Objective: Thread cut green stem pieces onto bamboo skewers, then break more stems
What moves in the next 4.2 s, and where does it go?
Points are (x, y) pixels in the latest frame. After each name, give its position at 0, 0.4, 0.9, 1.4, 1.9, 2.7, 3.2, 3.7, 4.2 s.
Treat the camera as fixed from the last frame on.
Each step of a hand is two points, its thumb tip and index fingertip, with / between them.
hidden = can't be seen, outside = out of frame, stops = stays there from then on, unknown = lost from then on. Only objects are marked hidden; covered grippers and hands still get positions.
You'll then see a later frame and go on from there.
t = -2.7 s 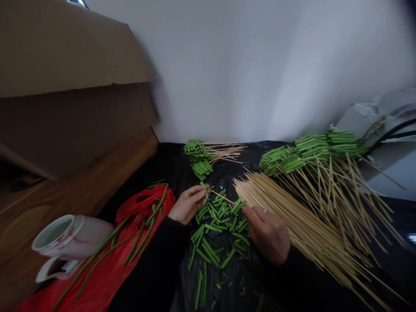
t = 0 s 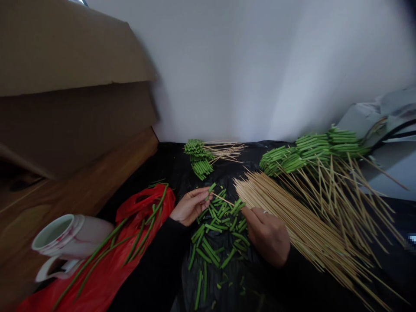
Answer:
cut green stem piece: (211, 189) (212, 190) (215, 192) (220, 197) (230, 207) (235, 201) stops
left hand: (210, 194)/(210, 189) (213, 194)/(213, 190) (215, 196)/(214, 194) (222, 201)/(222, 200) (227, 207)/(228, 205) (203, 197)/(205, 198) (205, 190)/(208, 186) (212, 193)/(214, 187) (214, 195)/(215, 189)

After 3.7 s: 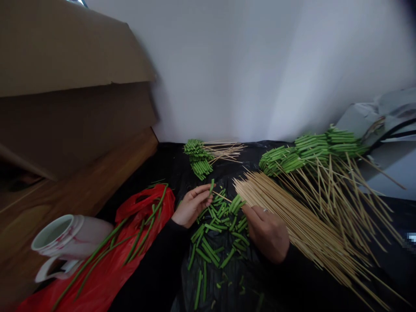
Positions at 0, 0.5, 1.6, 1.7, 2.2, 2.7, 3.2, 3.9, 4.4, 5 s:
cut green stem piece: (211, 187) (213, 189) (210, 187) (210, 187) (211, 188) (213, 190) (215, 193) (227, 205) (232, 200) (230, 201)
left hand: (212, 193)/(213, 187) (213, 195)/(214, 189) (211, 192)/(211, 188) (211, 192)/(211, 189) (211, 193)/(211, 190) (214, 194)/(214, 191) (216, 196)/(216, 195) (224, 205)/(224, 202) (207, 198)/(211, 193) (209, 190)/(209, 188)

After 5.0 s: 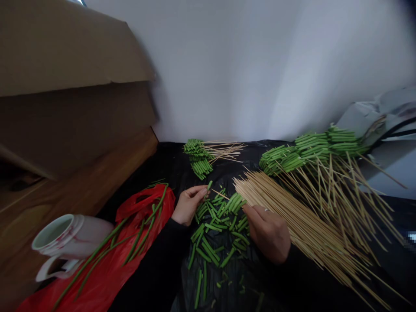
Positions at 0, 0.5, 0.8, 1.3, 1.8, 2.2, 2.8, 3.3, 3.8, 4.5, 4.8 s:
cut green stem piece: (209, 188) (209, 190) (210, 190) (211, 190) (212, 192) (212, 192) (225, 203) (229, 198) stops
left hand: (209, 190)/(209, 188) (210, 191)/(212, 188) (210, 191)/(212, 189) (211, 192)/(213, 190) (214, 195)/(214, 193) (214, 194)/(213, 194) (227, 205)/(225, 204) (202, 198)/(201, 198) (201, 200)/(207, 200) (204, 191)/(205, 190) (210, 194)/(211, 189)

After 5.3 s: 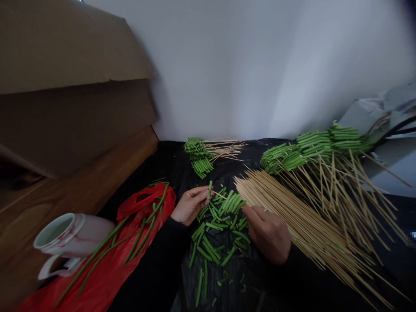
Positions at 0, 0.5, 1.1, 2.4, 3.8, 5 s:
cut green stem piece: (210, 190) (210, 191) (211, 191) (226, 197) (225, 199) (225, 200)
left hand: (211, 193)/(212, 188) (212, 194)/(213, 190) (213, 193)/(213, 192) (218, 197)/(219, 197) (211, 192)/(213, 187) (212, 193)/(211, 190)

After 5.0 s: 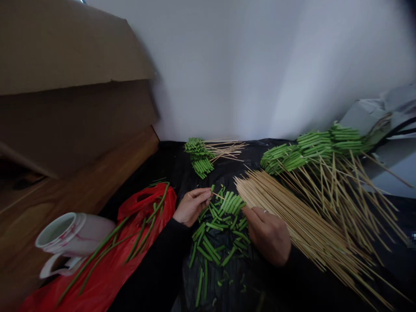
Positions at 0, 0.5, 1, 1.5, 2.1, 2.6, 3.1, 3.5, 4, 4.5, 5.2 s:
cut green stem piece: (212, 191) (212, 191) (214, 193) (216, 194) (222, 199) (226, 195) hidden hidden hidden hidden hidden
cut green stem piece: hidden hidden hidden hidden hidden hidden hidden hidden hidden (195, 197) (208, 192)
left hand: (213, 193)/(212, 190) (214, 194)/(214, 191) (216, 196)/(215, 194) (218, 197)/(217, 197) (224, 202)/(222, 202) (209, 195)/(208, 199) (207, 212)/(203, 211) (207, 207)/(203, 208) (208, 208)/(207, 207) (208, 196)/(206, 197) (209, 192)/(209, 187)

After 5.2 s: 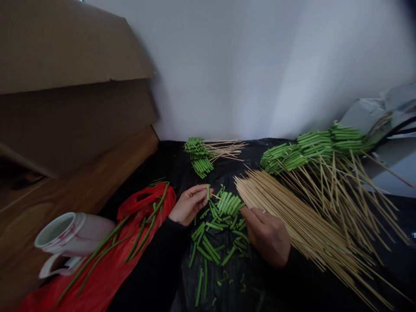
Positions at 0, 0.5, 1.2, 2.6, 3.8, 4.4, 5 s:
cut green stem piece: (208, 192) (209, 194) (210, 190) (219, 199) (222, 194) hidden hidden
left hand: (209, 192)/(209, 187) (210, 193)/(209, 188) (211, 194)/(211, 190) (221, 200)/(219, 197) (211, 206)/(214, 205) (209, 191)/(210, 188) (211, 194)/(211, 191)

